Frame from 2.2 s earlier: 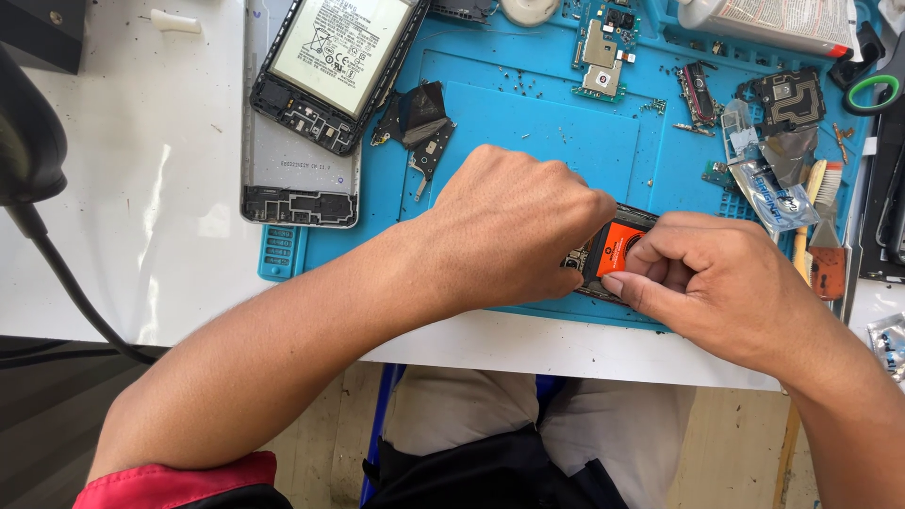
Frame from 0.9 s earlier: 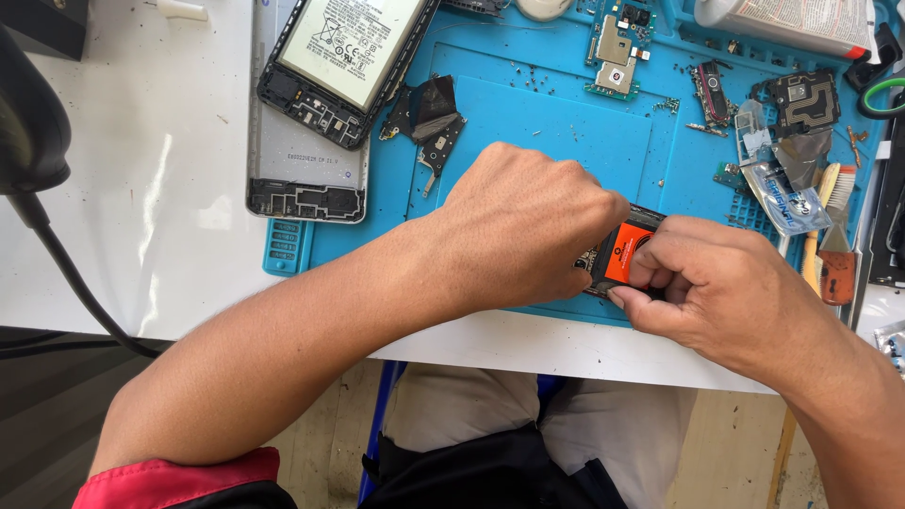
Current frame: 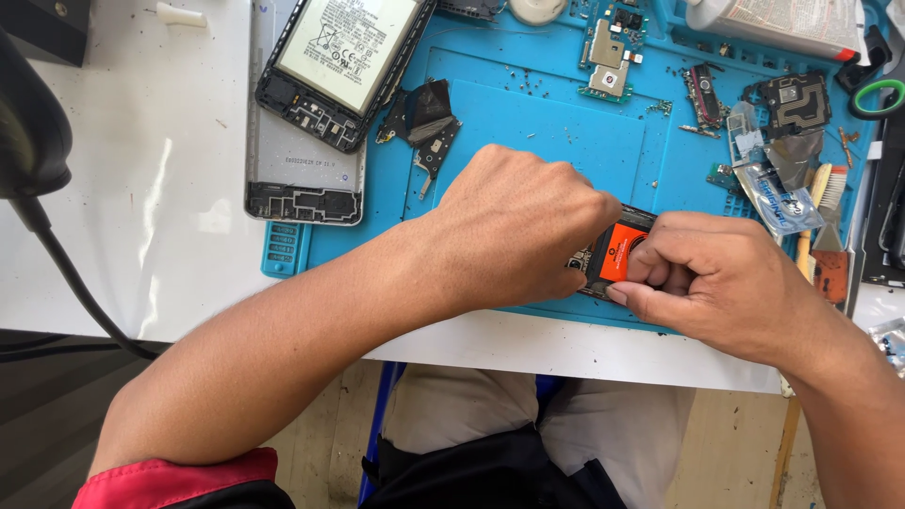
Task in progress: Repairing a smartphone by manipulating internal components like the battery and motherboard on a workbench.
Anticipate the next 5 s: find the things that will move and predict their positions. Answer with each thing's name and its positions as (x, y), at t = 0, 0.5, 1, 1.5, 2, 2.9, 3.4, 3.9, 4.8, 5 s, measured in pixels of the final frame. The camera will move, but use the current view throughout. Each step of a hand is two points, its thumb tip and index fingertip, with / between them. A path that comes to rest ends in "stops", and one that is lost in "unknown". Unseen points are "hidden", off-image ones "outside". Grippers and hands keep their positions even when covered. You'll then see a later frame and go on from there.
opened smartphone with orange battery: (619, 253) (637, 265) stops
small thin metal bracket: (696, 130) (696, 130) (696, 130) (696, 130) (694, 141) (706, 174) (697, 278) (682, 278) (665, 276) (659, 279)
left hand: (561, 259)/(559, 238) (632, 222)/(601, 238) (650, 176)/(601, 192) (646, 172)/(599, 186) (646, 175)/(597, 190) (659, 196)/(653, 169) (664, 231)/(715, 244) (658, 250)/(661, 251) (653, 249)/(647, 260) (653, 251)/(653, 256)
right hand: (615, 293)/(657, 295) (902, 241)/outside (751, 237)/(747, 215) (716, 152)/(718, 127) (714, 151)/(716, 145) (726, 186)/(723, 214) (709, 270)/(666, 285) (718, 285)/(695, 287) (686, 286)/(672, 281) (674, 300)/(667, 296)

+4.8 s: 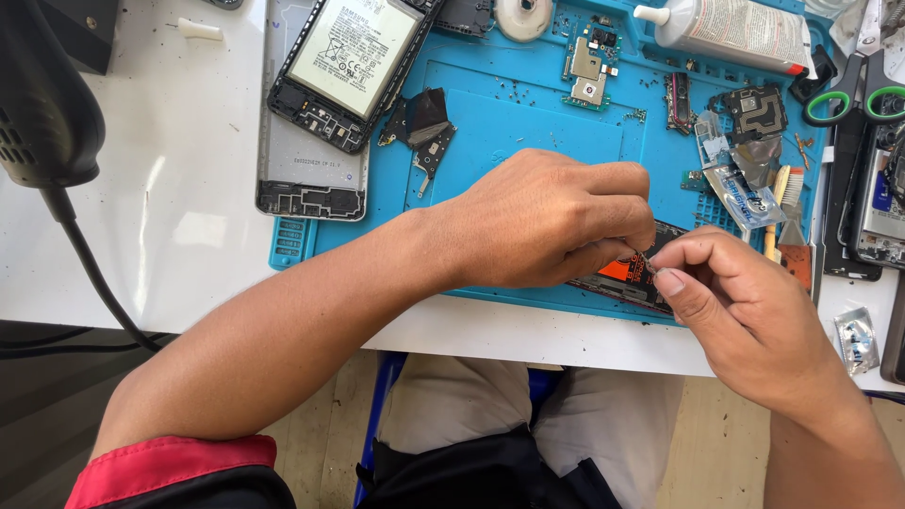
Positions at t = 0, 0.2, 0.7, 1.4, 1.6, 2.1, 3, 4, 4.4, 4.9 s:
opened smartphone with orange battery: (614, 270) (614, 270) (614, 270) (614, 270) (614, 270) (614, 270) (604, 243) stops
small thin metal bracket: (646, 263) (641, 266) (663, 241) (659, 247) (651, 262) (636, 292) hidden hidden hidden hidden
left hand: (633, 235)/(629, 246) (634, 237)/(635, 242) (638, 257)/(643, 265) (644, 266)/(637, 266) (619, 282)/(605, 285) (609, 293)/(589, 299) (560, 256)/(585, 176) (550, 277)/(582, 184) (557, 273)/(587, 181) (556, 274)/(593, 176)
right hand: (666, 275)/(654, 272) (656, 289)/(649, 286) (669, 267)/(656, 270) (658, 271)/(645, 275) (670, 272)/(675, 236) (652, 303)/(651, 295) (607, 285)/(609, 275) (590, 285)/(601, 278) stops

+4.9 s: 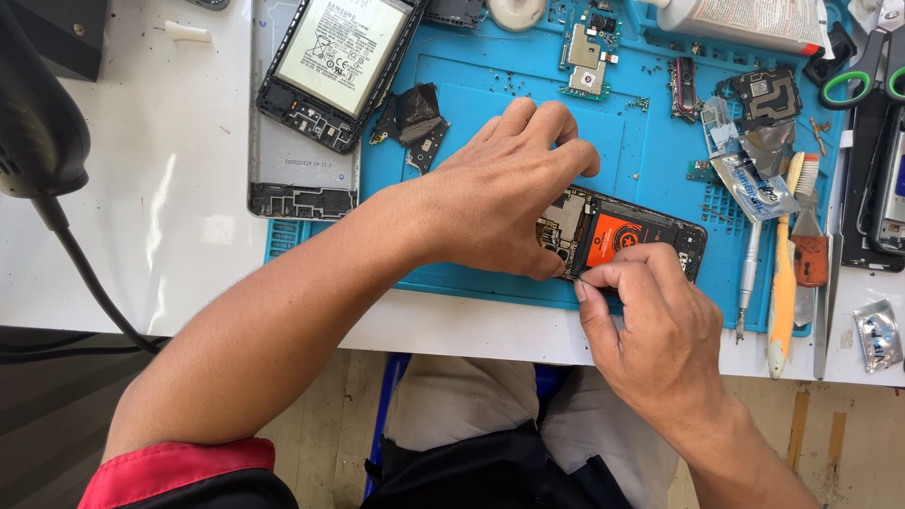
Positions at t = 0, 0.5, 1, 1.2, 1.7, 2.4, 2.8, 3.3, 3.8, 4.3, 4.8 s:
left hand: (553, 273)/(589, 171) (555, 277)/(577, 175) (561, 273)/(582, 171) (562, 272)/(578, 172) (565, 278)/(575, 173) (565, 284)/(570, 177) (565, 282)/(571, 177) stops
right hand: (587, 284)/(597, 279) (592, 290)/(596, 276) (599, 291)/(592, 278) (600, 294)/(591, 277) (601, 294)/(590, 280) (600, 297)/(585, 278) (603, 299)/(584, 281) (616, 288)/(611, 272) (614, 290)/(612, 275) (606, 301)/(594, 282) (607, 300)/(602, 279)

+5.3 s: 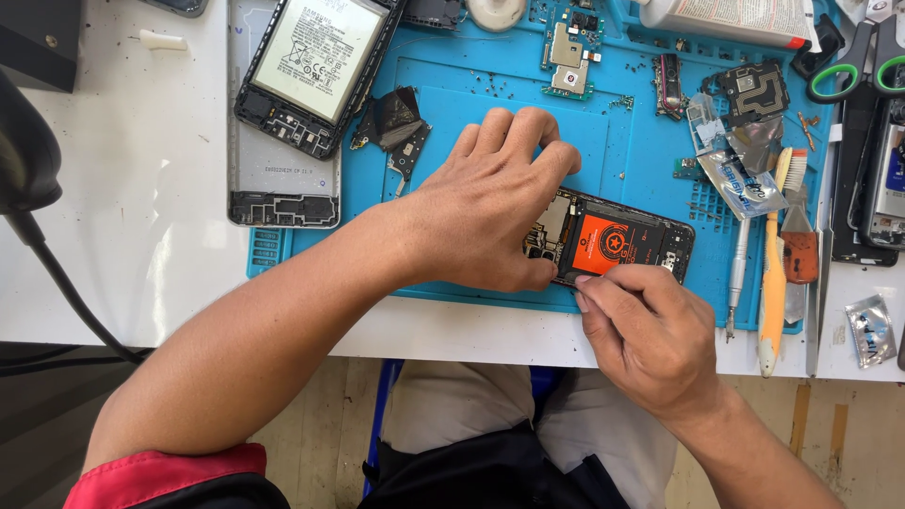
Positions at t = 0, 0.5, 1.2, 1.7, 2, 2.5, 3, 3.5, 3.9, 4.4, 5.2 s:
left hand: (550, 273)/(564, 174) (551, 274)/(564, 173) (548, 276)/(564, 173) (548, 276)/(564, 175) (547, 276)/(562, 175) (549, 276)/(565, 172) (554, 276)/(562, 177) (560, 272)/(551, 177) (575, 277)/(554, 186) (579, 283)/(554, 191) (572, 286)/(557, 188)

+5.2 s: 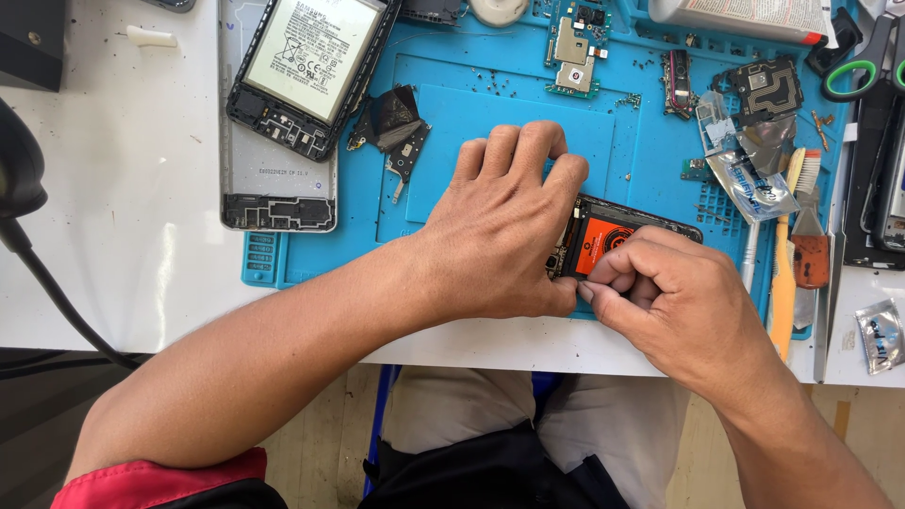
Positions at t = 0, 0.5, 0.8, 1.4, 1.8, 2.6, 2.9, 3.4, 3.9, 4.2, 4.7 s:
opened smartphone with orange battery: (601, 243) (599, 243) (597, 245) (590, 248) (591, 248) (591, 248) (591, 248) (594, 248) (605, 254) (620, 251) (715, 212)
left hand: (575, 291)/(561, 191) (565, 285)/(560, 186) (562, 277)/(564, 178) (547, 283)/(549, 207) (546, 279)/(548, 208) (546, 282)/(549, 206) (547, 281)/(550, 207) (527, 292)/(549, 208) (515, 295)/(553, 211) (515, 254)/(605, 210) (624, 225)/(640, 181)
right hand: (591, 288)/(598, 290) (590, 287)/(595, 285) (581, 287)/(595, 287) (575, 285)/(593, 286) (577, 286)/(592, 284) (575, 285)/(596, 284) (575, 286)/(595, 287) (576, 287)/(595, 285) (614, 271)/(634, 183) (617, 268)/(636, 247) (714, 235)/(695, 198)

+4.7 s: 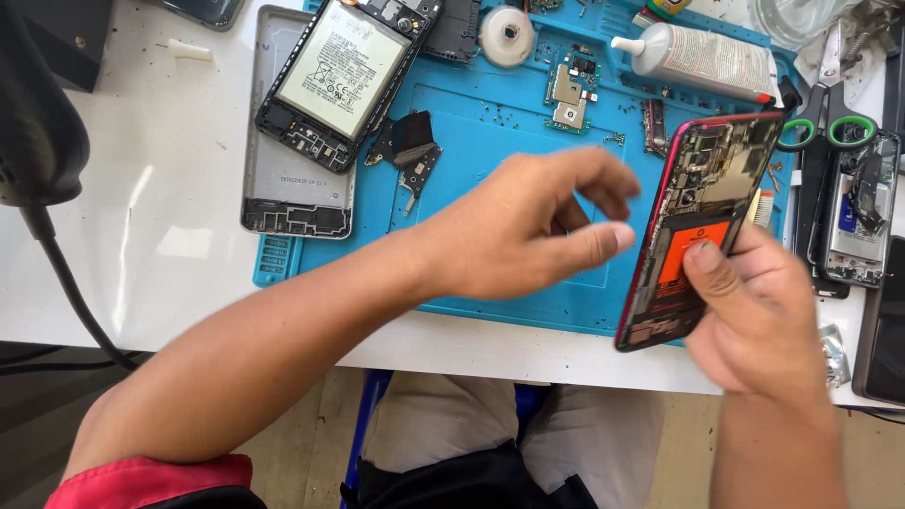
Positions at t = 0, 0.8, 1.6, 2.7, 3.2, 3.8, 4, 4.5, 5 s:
opened smartphone with orange battery: (696, 235) (682, 253) (644, 242) (642, 256) stops
left hand: (627, 237)/(637, 202) (630, 285)/(676, 246) (609, 224)/(582, 257) (589, 230)/(574, 265) (603, 227)/(572, 260) (592, 229)/(569, 266) (587, 228)/(570, 267) (605, 245)/(567, 263) (594, 240)/(556, 252)
right hand: (695, 253)/(678, 223) (647, 293)/(641, 263) (629, 271)/(622, 225) (630, 271)/(624, 247) (629, 276)/(624, 250) (630, 275)/(626, 250) (629, 276)/(626, 252) (632, 284)/(628, 240) (632, 283)/(626, 238)

